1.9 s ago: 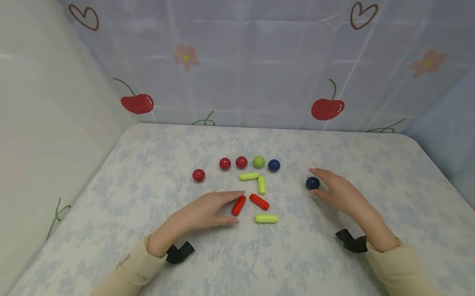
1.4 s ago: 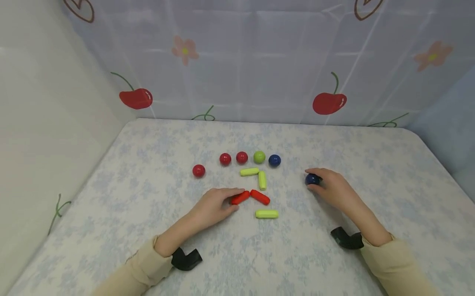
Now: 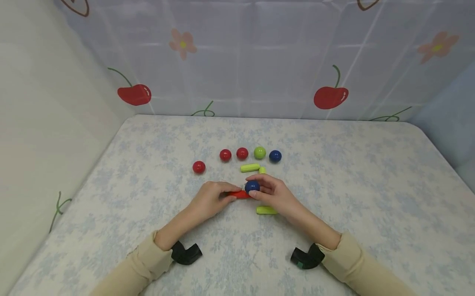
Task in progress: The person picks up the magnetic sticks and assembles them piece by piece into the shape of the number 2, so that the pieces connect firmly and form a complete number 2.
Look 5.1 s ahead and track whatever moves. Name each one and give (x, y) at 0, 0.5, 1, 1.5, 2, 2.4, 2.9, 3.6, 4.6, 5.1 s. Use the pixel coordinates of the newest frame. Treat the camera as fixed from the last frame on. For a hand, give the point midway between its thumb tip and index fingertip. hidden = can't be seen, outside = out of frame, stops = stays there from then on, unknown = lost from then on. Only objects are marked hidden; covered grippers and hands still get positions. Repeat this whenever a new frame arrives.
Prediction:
red magnetic stick: (238, 195) (235, 189) (239, 186) (244, 182) (244, 184) (244, 184) (243, 186) (233, 187) (226, 176) (227, 180)
blue magnetic ball: (252, 187) (254, 187) (258, 186) (263, 183) (262, 184) (262, 184) (262, 185) (252, 186) (244, 173) (245, 178)
red magnetic ball: (199, 167) (199, 167) (199, 167) (199, 167) (199, 171) (216, 178) (225, 185) (216, 187) (208, 179) (210, 181)
left hand: (240, 194) (238, 190) (238, 184) (208, 161) (208, 171) (223, 180) (235, 188) (238, 189) (231, 179) (232, 182)
right hand: (250, 186) (251, 186) (254, 185) (259, 181) (259, 183) (258, 183) (258, 184) (260, 183) (253, 197) (251, 197)

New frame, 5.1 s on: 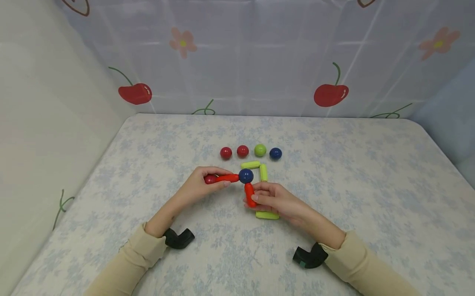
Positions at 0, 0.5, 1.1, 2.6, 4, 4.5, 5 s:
blue magnetic ball: (275, 154) (275, 154) (275, 154) (275, 155) (250, 158) (258, 158) (255, 212)
green magnetic ball: (260, 150) (260, 150) (260, 150) (260, 150) (256, 143) (254, 135) (254, 135)
left hand: (233, 180) (234, 182) (236, 181) (244, 180) stops
right hand: (251, 195) (250, 197) (252, 193) (279, 153) (254, 157) (258, 159) (255, 211)

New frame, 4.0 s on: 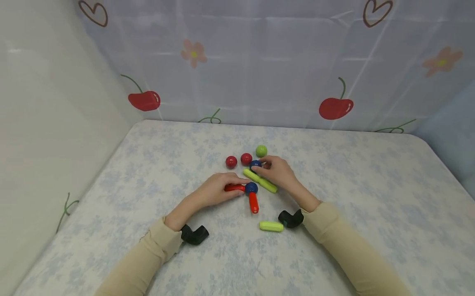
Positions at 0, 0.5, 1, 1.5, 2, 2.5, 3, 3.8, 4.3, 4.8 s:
blue magnetic ball: (255, 166) (263, 166) (261, 220) (255, 220) (256, 218) (254, 221) (252, 226) stops
yellow-green magnetic stick: (252, 176) (252, 176) (252, 176) (252, 176) (252, 176) (252, 176) (252, 176) (251, 178) (245, 172) (230, 203)
left hand: (249, 188) (249, 188) (248, 187) (248, 188) (248, 188) (248, 188) (259, 175) (259, 182) (255, 175) (242, 205)
right hand: (258, 165) (264, 167) (260, 220) (256, 220) (258, 218) (256, 220) (253, 224) (251, 227) stops

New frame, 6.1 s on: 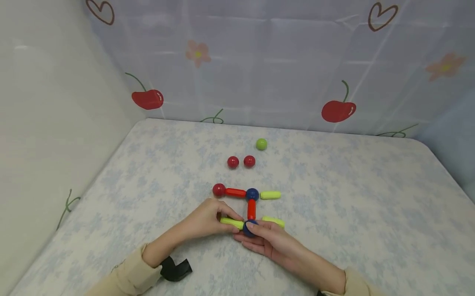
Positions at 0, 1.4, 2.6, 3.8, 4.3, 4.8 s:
red magnetic ball: (233, 162) (233, 162) (262, 179) (217, 214) (216, 219) (216, 219)
left hand: (243, 227) (237, 162) (267, 182) (223, 217) (222, 223) (221, 223)
right hand: (245, 224) (244, 221) (244, 222) (247, 222) (245, 223) (261, 228)

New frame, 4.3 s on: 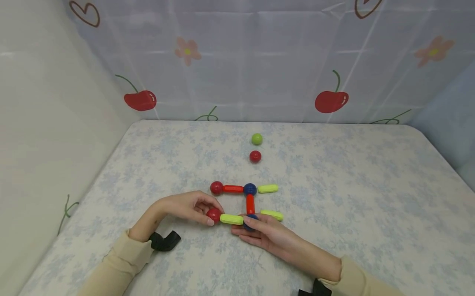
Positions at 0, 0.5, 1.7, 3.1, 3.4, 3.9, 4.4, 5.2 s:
red magnetic stick: (234, 189) (232, 188) (229, 182) (224, 180) stops
red magnetic stick: (250, 205) (249, 202) (248, 196) (242, 194) stops
blue magnetic ball: (250, 189) (248, 188) (245, 180) (239, 179) stops
blue magnetic ball: (251, 222) (251, 219) (250, 213) (245, 210) stops
red magnetic ball: (217, 188) (215, 187) (213, 183) (208, 181) stops
yellow-green magnetic stick: (232, 220) (231, 218) (232, 212) (227, 210) stops
yellow-green magnetic stick: (272, 215) (272, 215) (263, 240) (209, 230) stops
left hand: (220, 219) (219, 220) (221, 211) (219, 209) (217, 212) stops
right hand: (243, 218) (259, 222) (259, 237) (212, 227) (215, 228) (256, 171) (257, 149) (258, 163)

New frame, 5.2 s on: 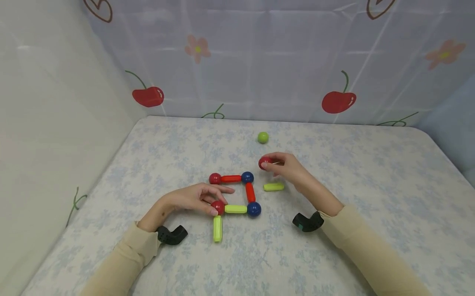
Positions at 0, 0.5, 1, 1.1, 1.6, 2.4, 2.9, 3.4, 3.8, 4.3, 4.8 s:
red magnetic stick: (232, 178) (232, 178) (232, 178) (232, 178) (232, 178) (235, 173) (235, 172) stops
red magnetic stick: (250, 192) (250, 192) (250, 192) (250, 192) (250, 192) (253, 186) (253, 185) (251, 182) stops
blue magnetic ball: (247, 178) (247, 178) (247, 178) (247, 178) (247, 178) (251, 172) (251, 171) (248, 168) stops
blue magnetic ball: (254, 210) (254, 210) (254, 210) (254, 210) (254, 210) (256, 202) (256, 201) (254, 198) stops
red magnetic ball: (215, 179) (215, 179) (215, 179) (215, 179) (215, 179) (219, 173) (219, 173) (217, 169) stops
red magnetic ball: (218, 207) (219, 204) (219, 204) (219, 204) (218, 203) (220, 198) (221, 197) stops
red magnetic ball: (265, 163) (239, 230) (220, 248) (219, 248) (219, 244) (218, 236) (218, 234) stops
yellow-green magnetic stick: (236, 209) (236, 209) (236, 209) (236, 209) (236, 209) (239, 201) (238, 200) (237, 196) stops
yellow-green magnetic stick: (274, 187) (274, 187) (274, 187) (274, 187) (274, 187) (274, 187) (274, 187) (274, 183) (261, 199) (242, 228) (239, 232)
yellow-green magnetic stick: (218, 229) (218, 229) (218, 229) (218, 229) (218, 229) (220, 217) (221, 215) (220, 211) stops
left hand: (224, 210) (225, 206) (225, 206) (225, 206) (225, 203) (226, 203) (226, 201) (224, 198) stops
right hand: (265, 161) (238, 224) (221, 245) (220, 245) (219, 240) (232, 235) (278, 182) (280, 185) (266, 203) (248, 232) (244, 235)

